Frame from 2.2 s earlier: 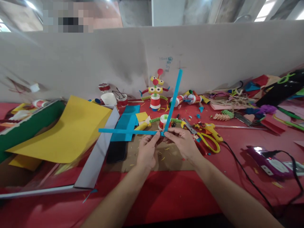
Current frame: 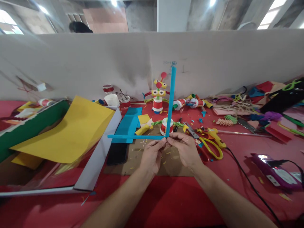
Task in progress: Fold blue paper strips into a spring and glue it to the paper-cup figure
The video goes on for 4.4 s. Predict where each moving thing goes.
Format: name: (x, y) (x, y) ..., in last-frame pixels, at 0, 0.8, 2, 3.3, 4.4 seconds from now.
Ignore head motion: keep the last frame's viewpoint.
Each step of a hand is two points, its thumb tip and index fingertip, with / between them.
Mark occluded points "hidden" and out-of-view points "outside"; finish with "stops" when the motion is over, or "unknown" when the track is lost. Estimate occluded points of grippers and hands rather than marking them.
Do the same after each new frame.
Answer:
left hand: (166, 138)/(165, 141) (165, 137)/(163, 138) (170, 140)/(172, 141) (169, 140)/(171, 144) (166, 137)/(167, 139)

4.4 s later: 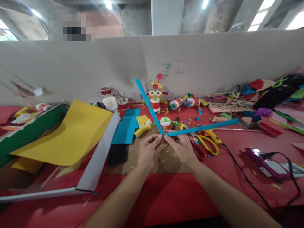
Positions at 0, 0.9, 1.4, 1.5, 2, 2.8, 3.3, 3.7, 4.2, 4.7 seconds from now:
right hand: (165, 136)/(162, 134) (165, 134)/(164, 141) (166, 133)/(163, 138) (164, 136)/(163, 137) (164, 137)/(163, 138) (165, 136)/(166, 137) (164, 137)/(160, 135) (164, 137)/(161, 134) (165, 136)/(164, 135) (166, 135)/(165, 138)

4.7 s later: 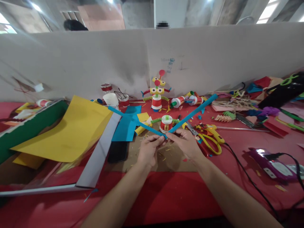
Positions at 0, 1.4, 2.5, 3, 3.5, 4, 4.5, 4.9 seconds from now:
left hand: (167, 136)/(164, 139) (164, 135)/(163, 135) (165, 137)/(164, 135) (165, 134)/(165, 135) (163, 133)/(163, 132) (164, 133)/(162, 134) stops

